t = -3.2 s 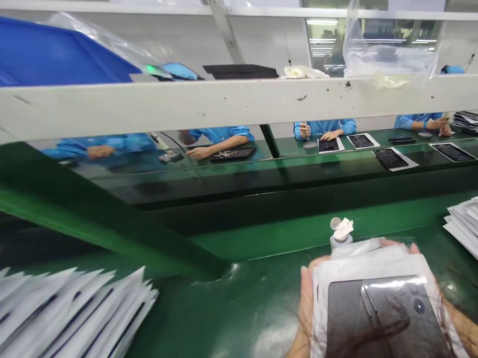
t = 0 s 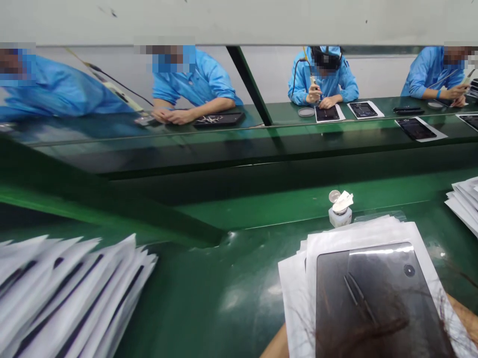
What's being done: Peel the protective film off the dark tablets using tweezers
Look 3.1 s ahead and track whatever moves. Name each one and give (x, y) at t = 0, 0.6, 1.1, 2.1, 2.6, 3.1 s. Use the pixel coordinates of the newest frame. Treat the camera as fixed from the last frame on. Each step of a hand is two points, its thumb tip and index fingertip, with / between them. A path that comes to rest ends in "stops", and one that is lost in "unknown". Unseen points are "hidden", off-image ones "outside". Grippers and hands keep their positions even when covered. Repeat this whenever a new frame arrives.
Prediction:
black tweezers: (359, 296) (422, 256) outside outside outside hidden
clear plastic film sheet: (381, 293) (381, 293) (370, 296) (376, 285) (385, 290) (391, 286)

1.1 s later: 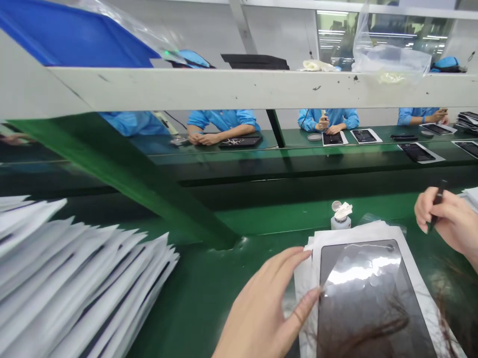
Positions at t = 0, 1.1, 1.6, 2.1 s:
black tweezers: (436, 206) (437, 281) (414, 307) hidden
clear plastic film sheet: (362, 288) (366, 275) (374, 280) (378, 275)
left hand: (316, 285)/(313, 251) (338, 282)/(346, 251) (339, 326)/(358, 294) (384, 286)/(371, 285)
right hand: (421, 208)/(422, 213) (419, 270)/(402, 244) (414, 284)/(414, 273) unknown

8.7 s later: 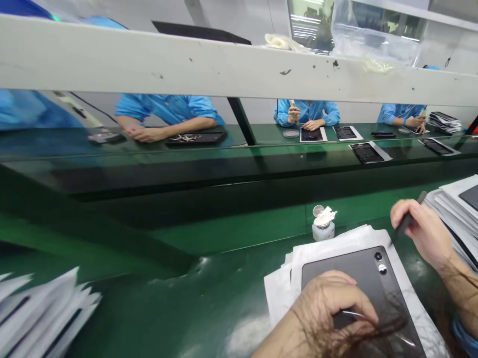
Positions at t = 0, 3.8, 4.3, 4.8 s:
black tweezers: (408, 219) (419, 249) (420, 274) (420, 304)
clear plastic film sheet: (358, 318) hidden (362, 318) (369, 321)
right hand: (409, 203)/(396, 224) (403, 242)/(410, 252) unknown

